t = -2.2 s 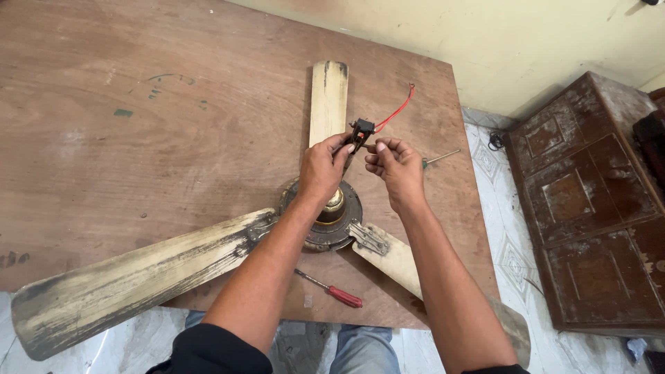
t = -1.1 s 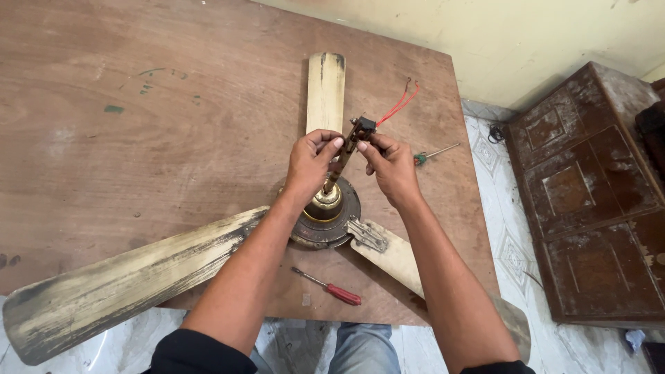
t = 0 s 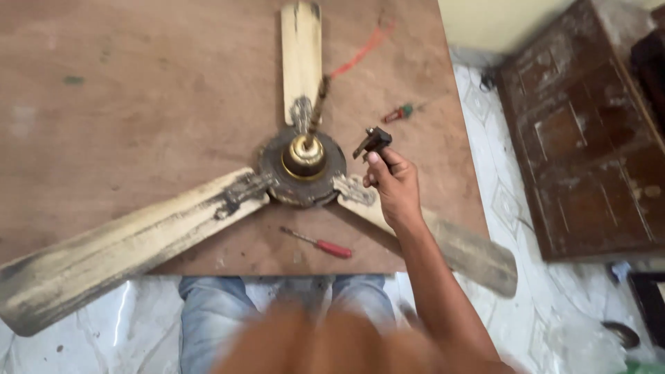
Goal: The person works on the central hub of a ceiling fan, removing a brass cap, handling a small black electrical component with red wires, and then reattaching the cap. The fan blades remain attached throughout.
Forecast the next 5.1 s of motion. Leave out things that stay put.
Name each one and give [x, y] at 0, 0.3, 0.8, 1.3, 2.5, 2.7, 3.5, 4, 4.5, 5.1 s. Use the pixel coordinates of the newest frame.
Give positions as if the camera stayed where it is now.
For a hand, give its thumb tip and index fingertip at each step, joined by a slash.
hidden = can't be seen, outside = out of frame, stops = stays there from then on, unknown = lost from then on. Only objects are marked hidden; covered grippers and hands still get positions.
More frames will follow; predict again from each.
black metal fan shackle clamp: [374, 141] [379, 161] [380, 160] [359, 180] [323, 236] [324, 228] [325, 243] [317, 244] [316, 243] [309, 244]
left hand: [350, 276]/[334, 287] [331, 211]/[316, 214] [317, 207]/[299, 202] [288, 238]/[270, 237] [295, 241]/[294, 233] [296, 235]/[295, 228] [307, 254]/[303, 246] [305, 256]/[302, 254] [298, 250]/[297, 256] [301, 250]/[294, 256]
right hand: [373, 157]/[367, 161] [376, 176]/[371, 180] [372, 173]/[367, 172] [358, 191]/[352, 194] [323, 245]/[316, 246] [324, 238]/[317, 237] [328, 252]/[318, 255] [323, 255]/[313, 258] [318, 257]/[310, 254] [320, 249]/[317, 263]

